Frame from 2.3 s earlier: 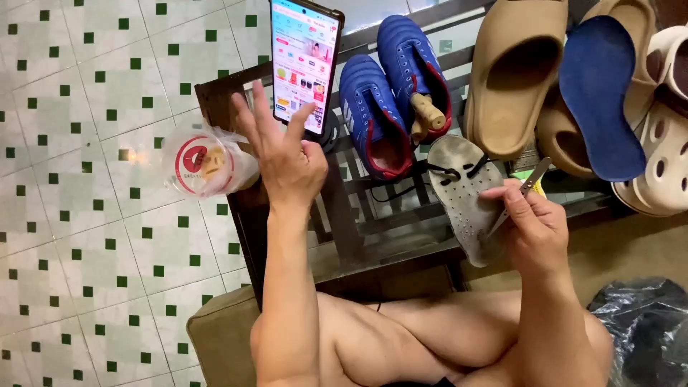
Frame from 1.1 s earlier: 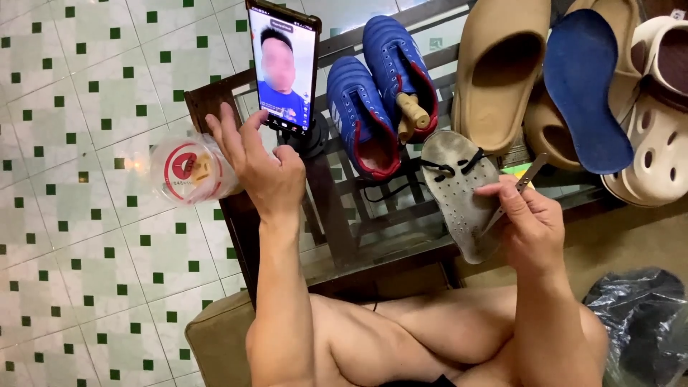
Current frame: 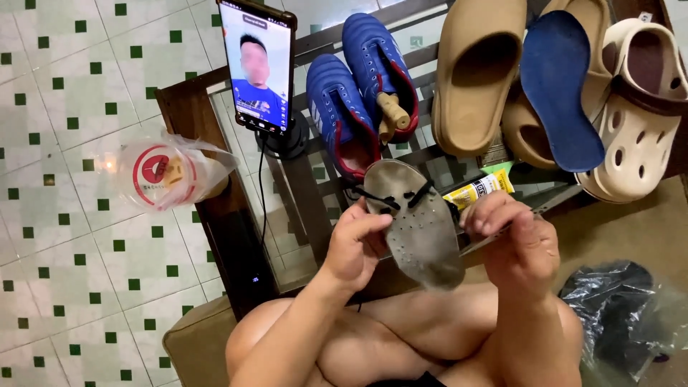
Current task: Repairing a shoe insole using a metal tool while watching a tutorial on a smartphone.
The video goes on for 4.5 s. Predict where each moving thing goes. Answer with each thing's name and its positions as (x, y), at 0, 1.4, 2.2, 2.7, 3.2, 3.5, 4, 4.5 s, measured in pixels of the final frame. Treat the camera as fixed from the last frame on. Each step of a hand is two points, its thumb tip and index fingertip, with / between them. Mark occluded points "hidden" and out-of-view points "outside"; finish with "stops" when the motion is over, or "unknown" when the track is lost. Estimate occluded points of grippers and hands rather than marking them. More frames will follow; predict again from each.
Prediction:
gray insole with black lace: (417, 226) (393, 259) (373, 262) (401, 253) (408, 260) (384, 262) (356, 259) (403, 232)
long metal tweezers: hidden (567, 248) (551, 254) (567, 249) (537, 246) (541, 244) (543, 240) (485, 252)
left hand: (391, 216)/(377, 222) (376, 219)/(392, 221) (351, 211)/(387, 232) (386, 236)/(418, 214) (401, 230)/(403, 220) (383, 220)/(387, 229) (357, 207)/(375, 216) (399, 229)/(390, 208)
right hand: (529, 214)/(481, 232) (564, 256)/(523, 225) (537, 261)/(513, 237) (545, 249)/(532, 226) (506, 244)/(496, 225) (521, 244)/(505, 224) (521, 238)/(507, 219) (460, 248)/(444, 230)

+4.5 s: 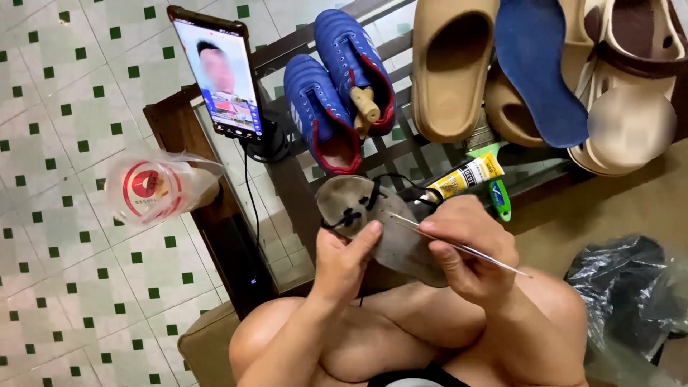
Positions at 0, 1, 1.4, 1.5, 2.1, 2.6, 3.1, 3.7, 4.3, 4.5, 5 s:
long metal tweezers: (460, 245) (437, 231) (452, 226) (451, 226) (440, 231) (438, 232) (436, 237) (428, 249) (438, 236) stops
left hand: (382, 227)/(373, 206) (376, 231)/(386, 234) (374, 228)/(376, 256) (373, 228)/(375, 256) (380, 233)/(385, 223) (381, 234)/(384, 220) (383, 235)/(375, 213) (386, 226)/(386, 213) (382, 229)/(378, 219) stops
right hand: (435, 243)/(420, 227) (416, 231)/(406, 215) (438, 225)/(420, 208) (438, 227)/(420, 209) (419, 231)/(405, 213) (420, 228)/(404, 215) (417, 233)/(404, 220) (400, 238)/(394, 228) (418, 231)/(407, 213) (420, 228)/(409, 213) (416, 230)/(403, 217)

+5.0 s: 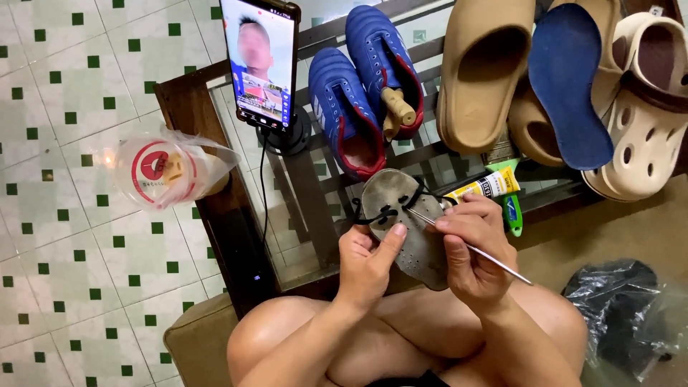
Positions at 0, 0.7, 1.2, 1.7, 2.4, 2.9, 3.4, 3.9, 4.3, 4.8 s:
gray insole with black lace: (416, 230) (416, 230) (415, 230) (417, 233) (426, 241) (425, 237) (422, 235) (425, 228) stops
long metal tweezers: (470, 246) (470, 249) (467, 251) (456, 259) (484, 238) (485, 246) (481, 242) (497, 236) (502, 239) (503, 239)
left hand: (400, 232)/(398, 219) (399, 232)/(396, 229) (402, 231)/(400, 222) (407, 229)/(405, 211) (408, 226)/(419, 209) (409, 223)/(405, 227) (412, 205)/(402, 225) (398, 206)/(404, 208) (384, 211)/(400, 203) (384, 209)/(399, 204)
right hand: (449, 236)/(433, 221) (450, 242)/(436, 224) (444, 242)/(431, 227) (428, 244)/(417, 232) (456, 229)/(441, 225) (454, 236)/(437, 228) (450, 234)/(435, 225) (476, 232)/(460, 215) (473, 236)/(467, 222) (473, 234)/(467, 223)

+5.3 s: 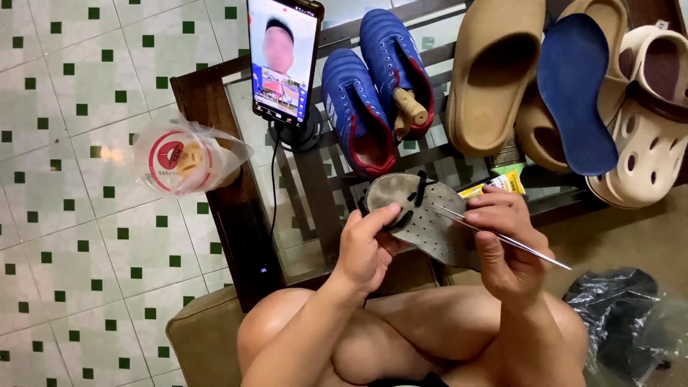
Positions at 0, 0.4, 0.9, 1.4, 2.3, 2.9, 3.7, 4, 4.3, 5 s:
gray insole with black lace: (431, 223) (430, 227) (429, 228) (427, 231) (425, 234) (423, 234) stops
long metal tweezers: (502, 236) (488, 238) (490, 236) (484, 242) (485, 236) (481, 242) (470, 247) (487, 239) stops
left hand: (399, 196)/(388, 207) (405, 198)/(389, 208) (407, 195)/(395, 206) (390, 215)/(406, 210) (386, 216)/(402, 211) (385, 216)/(404, 212) (392, 204)/(391, 225) (393, 199)/(389, 212) stops
right hand: (482, 232)/(464, 216) (468, 234)/(453, 217) (473, 227)/(451, 218) (463, 234)/(446, 222) (467, 231)/(449, 218) (461, 232)/(444, 223) (444, 236)/(430, 227) (468, 234)/(449, 221) stops

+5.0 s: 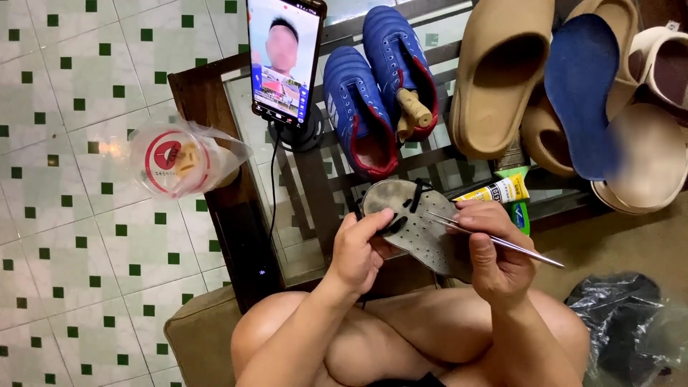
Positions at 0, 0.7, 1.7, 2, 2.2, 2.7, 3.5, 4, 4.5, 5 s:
long metal tweezers: (495, 239) (489, 238) (484, 244) (481, 244) (489, 241) (486, 241) (490, 240) (486, 239) (486, 244) (493, 241)
left hand: (392, 200)/(389, 207) (393, 207)/(401, 208) (403, 199)/(396, 216) (386, 216)/(403, 210) (385, 216)/(404, 212) (386, 216)/(399, 210) (397, 205)/(401, 212) (395, 206)/(404, 212) (396, 206)/(400, 214) (401, 197)/(389, 213)
right hand: (478, 235)/(458, 221) (473, 234)/(454, 218) (464, 236)/(446, 225) (461, 234)/(444, 224) (473, 236)/(454, 223) (471, 235)/(451, 226) (476, 235)/(456, 224) (471, 235)/(454, 222) (468, 239)/(448, 227) (478, 236)/(458, 222)

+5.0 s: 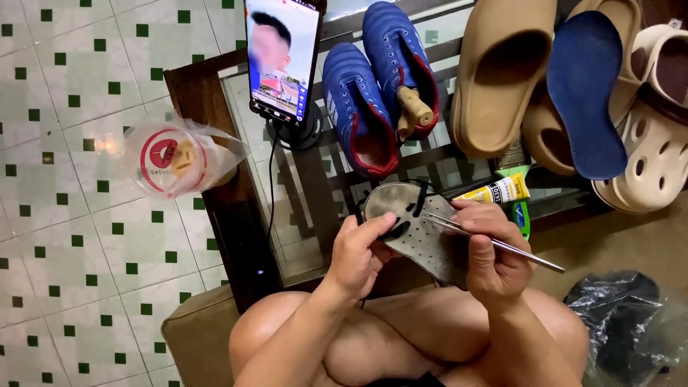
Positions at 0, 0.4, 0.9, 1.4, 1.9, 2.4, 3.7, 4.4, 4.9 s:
left hand: (402, 197)/(390, 213) (405, 199)/(401, 211) (402, 205)/(400, 217) (401, 202)/(400, 215) (404, 197)/(397, 220) (399, 205)/(401, 215) (398, 203)/(408, 214) (397, 204)/(403, 215) (396, 208)/(403, 220)
right hand: (479, 236)/(459, 222) (475, 234)/(456, 223) (473, 237)/(453, 228) (477, 237)/(456, 223) (476, 234)/(457, 225) (475, 233)/(454, 225) (474, 233)/(456, 223) (465, 236)/(447, 225) (462, 234)/(446, 224)

